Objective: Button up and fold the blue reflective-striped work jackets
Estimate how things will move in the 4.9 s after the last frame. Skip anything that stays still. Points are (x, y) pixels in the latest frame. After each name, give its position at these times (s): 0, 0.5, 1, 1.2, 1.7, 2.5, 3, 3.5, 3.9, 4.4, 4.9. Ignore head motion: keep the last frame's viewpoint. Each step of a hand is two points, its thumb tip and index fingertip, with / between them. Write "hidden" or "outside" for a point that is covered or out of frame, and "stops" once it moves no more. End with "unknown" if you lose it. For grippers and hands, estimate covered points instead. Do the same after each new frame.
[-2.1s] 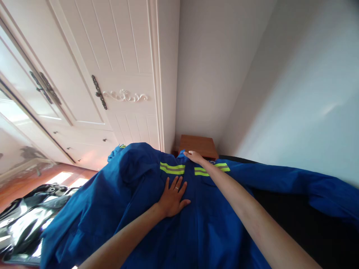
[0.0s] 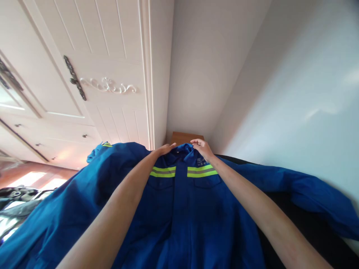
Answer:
left hand: (176, 144)/(173, 150) (170, 158)/(171, 153) (175, 142)/(172, 141) (177, 150)/(174, 150) (175, 147)/(173, 148) (174, 156)/(176, 149) (174, 158)/(175, 150) (176, 158)/(171, 145) (180, 169)/(178, 156) (182, 180)/(180, 164) (176, 201)/(175, 185)
right hand: (193, 146)/(190, 143) (192, 153)/(190, 151) (193, 146)/(193, 147) (196, 146)/(194, 143) (194, 146)/(195, 146) (174, 151)/(174, 143) (173, 144)/(176, 145) (191, 145)/(193, 140) (187, 164)/(186, 155) (182, 179)/(180, 166) (176, 214)/(175, 192)

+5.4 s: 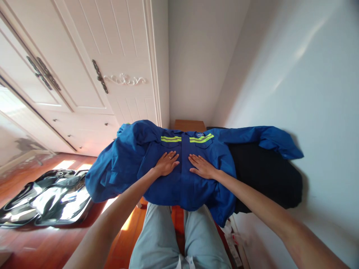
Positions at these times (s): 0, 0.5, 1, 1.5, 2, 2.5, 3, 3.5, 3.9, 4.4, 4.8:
blue reflective-striped work jacket: (185, 166) (186, 169) (186, 169) (191, 172) (190, 173) (189, 175) (184, 173) (187, 172) stops
left hand: (178, 162)/(178, 155) (189, 163)/(191, 157) (192, 166)/(193, 158) unknown
right hand: (190, 170)/(187, 158) (188, 166)/(188, 157) (223, 193)/(220, 171) (252, 192)/(251, 181) (253, 221)/(258, 222) (270, 221)/(275, 228) (183, 160)/(181, 151) (186, 157)/(186, 149) (187, 154)/(187, 144) (196, 142)/(197, 138) (196, 142)/(198, 138)

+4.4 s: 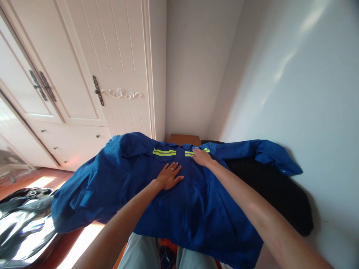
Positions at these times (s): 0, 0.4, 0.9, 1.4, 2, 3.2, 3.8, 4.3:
blue reflective-striped work jacket: (182, 194) (181, 193) (186, 190) (182, 188) (181, 189) (181, 188) (181, 185) (179, 185)
left hand: (183, 177)/(182, 167) (184, 175)/(182, 167) (195, 145)/(194, 144) (190, 144)/(187, 147) (191, 145)/(187, 147) (223, 152)/(218, 150) (247, 169)/(245, 154) (237, 150)/(232, 144)
right hand: (190, 156)/(191, 152) (190, 156)/(193, 152) (207, 145)/(210, 144) (215, 142)/(216, 145) (252, 147)/(252, 146) (303, 127)/(303, 130) (320, 127)/(310, 135) (280, 152)/(273, 151)

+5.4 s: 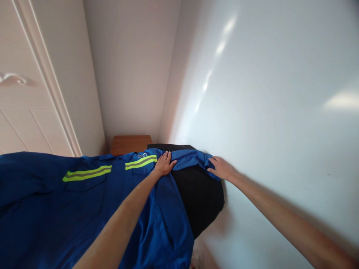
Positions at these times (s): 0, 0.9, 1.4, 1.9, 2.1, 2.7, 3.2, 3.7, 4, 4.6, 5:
blue reflective-striped work jacket: (111, 217) (117, 218) (123, 221) (123, 220) (123, 220) (124, 219) (124, 217) (119, 224) (115, 222) (98, 228) (110, 224)
left hand: (176, 161)/(170, 152) (216, 173)/(209, 168) (214, 157)/(211, 164) (215, 157)/(215, 162) (215, 159)/(214, 163) (210, 160)/(212, 167) (211, 151)/(211, 155) (188, 155)/(188, 153) (158, 187)/(157, 175) (81, 263)/(102, 255) (116, 244)/(112, 235)
right hand: (209, 170)/(208, 161) (216, 151)/(215, 152) (216, 155)/(213, 154) (217, 155)/(213, 152) (216, 155)/(213, 152) (215, 158)/(209, 156) (216, 155)/(214, 145) (208, 136)/(207, 131) (204, 108)/(203, 104) outside (156, 174)/(153, 168)

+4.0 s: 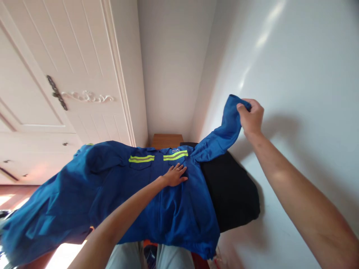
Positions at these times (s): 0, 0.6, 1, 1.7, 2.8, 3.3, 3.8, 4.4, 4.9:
blue reflective-striped work jacket: (158, 193) (149, 192) (153, 195) (159, 195) (154, 193) (155, 193) (155, 192) (156, 189) (155, 192)
left hand: (188, 177)/(187, 168) (142, 208)/(151, 210) (159, 206)/(155, 202) (181, 149)/(180, 151) (185, 147)/(181, 147) (182, 143)/(178, 145) (176, 142)/(177, 146) (176, 153)/(172, 157) (177, 154)/(174, 157)
right hand: (235, 108)/(234, 104) outside/(132, 240) (187, 166)/(184, 161) (193, 158)/(192, 158) (187, 152)/(186, 154) (185, 155)/(184, 150) (181, 167)/(177, 162) (198, 169)/(198, 166) (196, 164)/(198, 163)

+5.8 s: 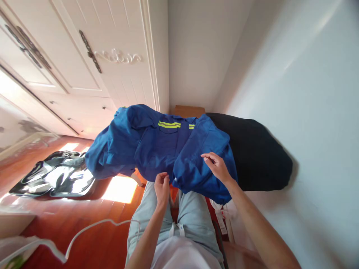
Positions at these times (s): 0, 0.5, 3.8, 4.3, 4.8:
blue reflective-striped work jacket: (179, 151) (178, 156) (162, 145) (153, 146) (171, 148)
left hand: (167, 176)/(168, 174) (176, 186)/(175, 188) (59, 126)/(59, 128) (146, 122)/(148, 126) (160, 160)/(163, 164)
right hand: (205, 158)/(201, 157) (201, 162)/(197, 159) (124, 118)/(122, 112) (143, 110)/(140, 113) (179, 147)/(174, 146)

